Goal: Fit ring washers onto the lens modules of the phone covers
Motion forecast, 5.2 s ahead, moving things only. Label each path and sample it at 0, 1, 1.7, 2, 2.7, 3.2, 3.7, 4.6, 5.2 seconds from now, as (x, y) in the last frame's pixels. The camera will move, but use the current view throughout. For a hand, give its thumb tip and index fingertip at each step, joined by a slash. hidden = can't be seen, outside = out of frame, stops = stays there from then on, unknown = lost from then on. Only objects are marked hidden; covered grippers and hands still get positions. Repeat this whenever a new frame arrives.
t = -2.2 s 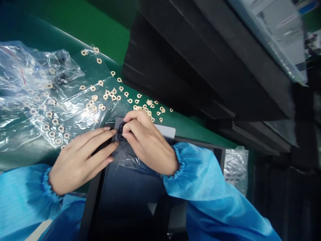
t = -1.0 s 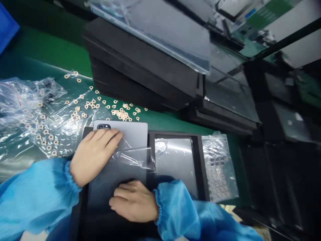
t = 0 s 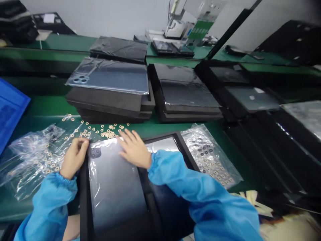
grey tablet back cover with protective film: (170, 184) (170, 184) (170, 184) (168, 186) (165, 175) (165, 175) (164, 172) (164, 176) (164, 176)
left hand: (89, 142)/(89, 143) (87, 182)/(88, 165) (126, 145)/(126, 140) (126, 143)/(126, 139) (130, 138)/(126, 139) (151, 145)/(150, 137) (161, 175)/(165, 153) (152, 171)/(156, 153) (155, 173)/(158, 154)
right hand: (118, 156)/(116, 143) (152, 152)/(148, 147) (148, 155)/(151, 149) (147, 153)/(149, 147) (143, 133)/(143, 129) (157, 139)/(155, 141) (174, 130)/(172, 122) (170, 70)/(171, 68) (149, 138)/(147, 138)

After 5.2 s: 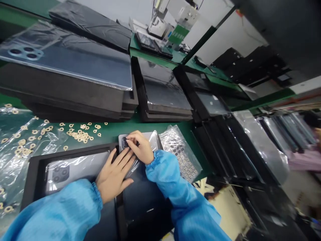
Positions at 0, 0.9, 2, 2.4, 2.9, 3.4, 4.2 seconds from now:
small black ring washer: hidden hidden hidden hidden hidden (3, 216) (77, 193)
left hand: (133, 178)/(138, 157) (131, 177)/(135, 157) outside (13, 199)/(3, 182) (10, 202)/(3, 187) outside/(17, 200) (72, 197)/(75, 203)
right hand: (128, 140)/(126, 140) (127, 136)/(127, 139) outside (1, 196)/(0, 198) outside outside/(0, 227) (75, 195)/(77, 198)

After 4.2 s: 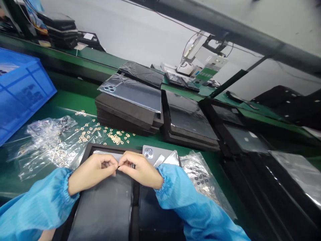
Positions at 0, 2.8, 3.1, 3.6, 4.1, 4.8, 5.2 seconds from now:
small black ring washer: hidden hidden (51, 122) (141, 154) (153, 155) (153, 152) (152, 152)
left hand: (115, 168)/(115, 174) (61, 125)/(59, 125) (55, 122)/(49, 122) (142, 150)/(137, 152) (158, 154)/(152, 157) (150, 147)/(145, 151) (151, 147)/(146, 150)
right hand: (118, 168)/(119, 169) (147, 161)/(147, 149) (147, 161)/(146, 149) (143, 156)/(142, 155) (155, 159)/(151, 160) (156, 154)/(152, 154) (156, 159)/(152, 154)

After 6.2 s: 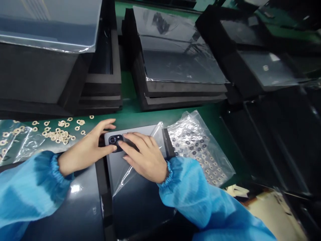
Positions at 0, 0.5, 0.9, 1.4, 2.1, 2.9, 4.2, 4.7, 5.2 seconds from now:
left hand: (116, 144)/(116, 124) (117, 146)/(122, 133) (115, 146)/(121, 134) (115, 146)/(121, 134) (115, 140)/(120, 130) (114, 135)/(121, 129) (118, 151)/(119, 129) (117, 156)/(121, 132) (115, 156)/(117, 127)
right hand: (126, 153)/(120, 143) (128, 152)/(124, 141) (120, 149)/(117, 133) (123, 149)/(119, 135) (126, 150)/(116, 139) (122, 150)/(120, 132) (124, 151)/(127, 129) (124, 155)/(127, 133) (123, 155)/(126, 133)

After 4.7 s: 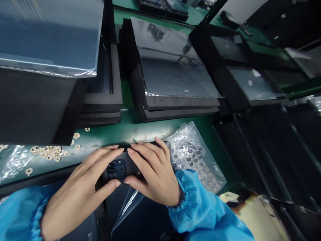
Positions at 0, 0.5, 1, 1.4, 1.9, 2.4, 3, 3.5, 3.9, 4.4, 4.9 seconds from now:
grey tablet back cover with protective film: (143, 204) (143, 204) (138, 197) (136, 173) (139, 193) (141, 197) stops
left hand: (116, 176)/(121, 149) (114, 175)/(116, 143) (109, 167)/(119, 147) (108, 166)/(117, 144) (113, 164)/(116, 139) (103, 172)/(115, 156) (92, 165)/(118, 159) (91, 165)/(118, 159) (90, 165)/(118, 159) stops
right hand: (125, 178)/(127, 151) (124, 177)/(126, 151) (127, 180)/(121, 159) unknown

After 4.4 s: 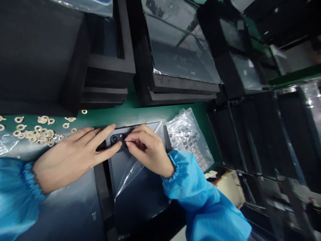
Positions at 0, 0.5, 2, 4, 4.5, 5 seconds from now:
left hand: (89, 149)/(120, 142) (88, 149)/(120, 142) (82, 155)/(117, 151) (42, 206)/(62, 203) unknown
right hand: (130, 142)/(126, 143) (130, 142)/(125, 143) (121, 149)/(119, 150) unknown

